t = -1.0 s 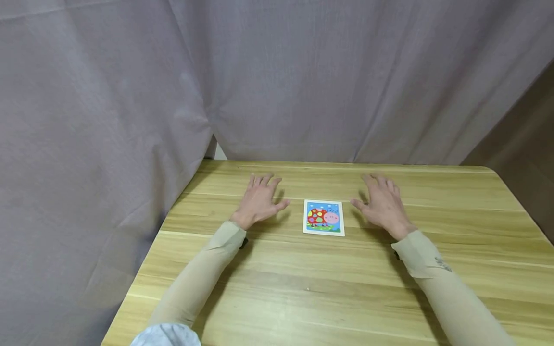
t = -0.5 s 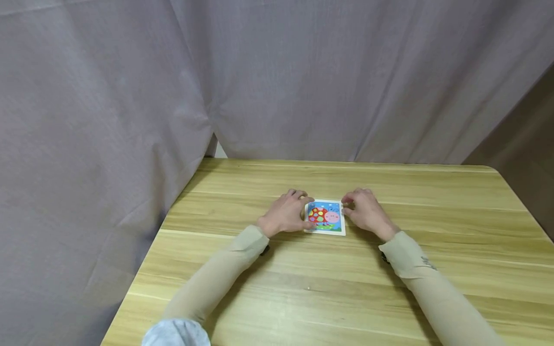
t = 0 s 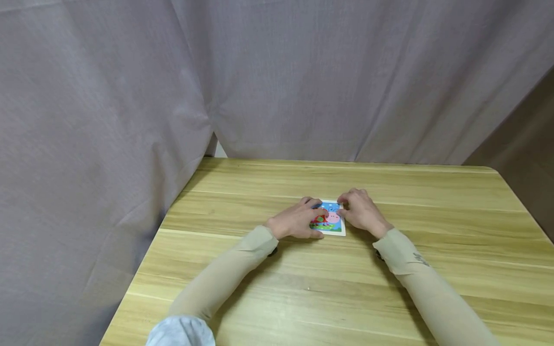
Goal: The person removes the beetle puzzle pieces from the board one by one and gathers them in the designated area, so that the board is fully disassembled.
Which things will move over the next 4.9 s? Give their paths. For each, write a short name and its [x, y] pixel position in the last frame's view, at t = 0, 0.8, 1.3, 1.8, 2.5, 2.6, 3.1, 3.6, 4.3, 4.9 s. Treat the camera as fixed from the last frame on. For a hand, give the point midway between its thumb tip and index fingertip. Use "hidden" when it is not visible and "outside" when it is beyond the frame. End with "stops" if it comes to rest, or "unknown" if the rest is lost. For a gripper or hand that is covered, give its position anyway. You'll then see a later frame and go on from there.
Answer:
blue sky corner puzzle piece: [334, 207] [333, 206] [334, 206] [334, 206] [332, 205] [332, 205] [344, 206] [366, 203] [389, 202] [391, 203]
left hand: [335, 224] [335, 226] [334, 226] [334, 226] [333, 224] [332, 224] [330, 218] [324, 218] stops
right hand: [346, 207] [345, 209] [345, 207] [344, 207] [344, 208] [344, 207] [355, 206] [376, 203] [397, 202] [400, 202]

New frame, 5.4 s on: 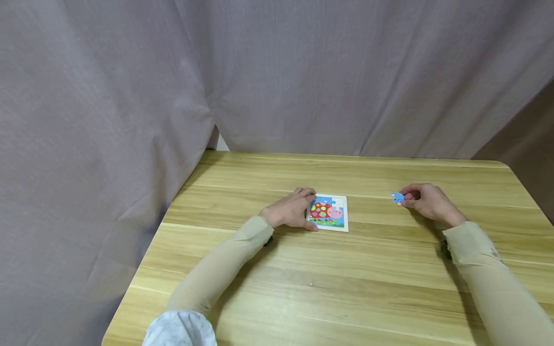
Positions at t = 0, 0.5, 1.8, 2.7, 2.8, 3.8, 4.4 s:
pink beetle face puzzle piece: [337, 212] [337, 212] [337, 212] [336, 211] [336, 211] [337, 210] [351, 210]
right hand: [408, 198] [404, 195] [349, 212] [349, 212] [349, 212] [350, 213] [363, 212]

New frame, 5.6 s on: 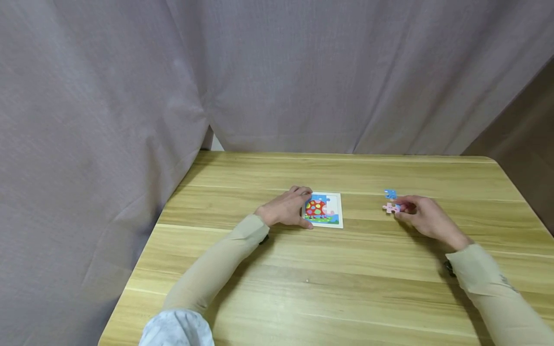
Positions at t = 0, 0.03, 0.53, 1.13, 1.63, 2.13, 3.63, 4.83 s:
right hand: [401, 209] [402, 209] [403, 210] [404, 210] [396, 208] [369, 210] [343, 221] [343, 220]

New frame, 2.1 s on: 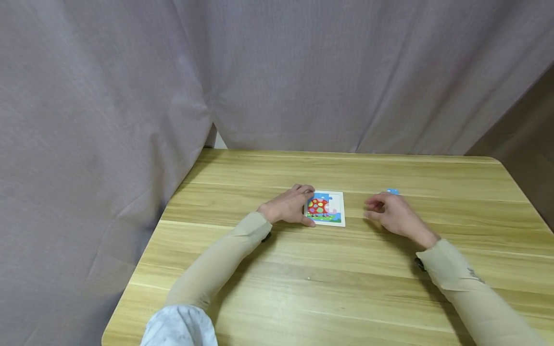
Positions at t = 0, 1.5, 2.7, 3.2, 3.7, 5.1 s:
blue and green corner puzzle piece: [336, 217] [336, 217] [337, 216] [341, 217] [356, 216] [402, 226]
right hand: [372, 209] [345, 220] [345, 219] [352, 219] [368, 219] [412, 228]

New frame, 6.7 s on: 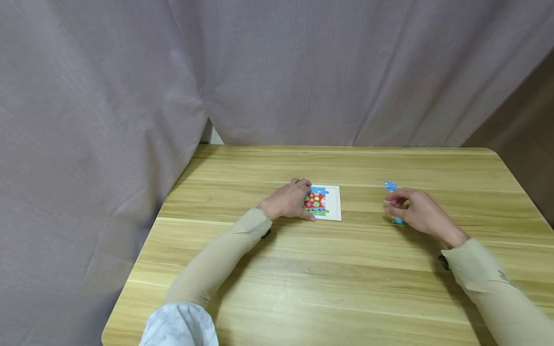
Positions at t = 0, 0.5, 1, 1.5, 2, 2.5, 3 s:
right hand: [391, 205] [358, 198] [339, 194] stops

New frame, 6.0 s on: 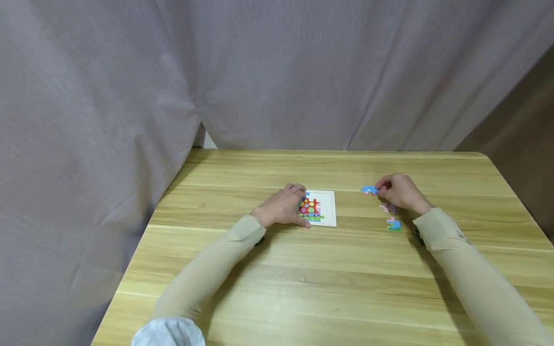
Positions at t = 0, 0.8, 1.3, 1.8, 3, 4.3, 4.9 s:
red spotted shell puzzle piece: [315, 207] [315, 207] [315, 207] [315, 207] [314, 206] [336, 202] [364, 203]
right hand: [385, 192] [383, 187] [358, 190] [332, 203] [326, 207] [346, 203] [373, 204]

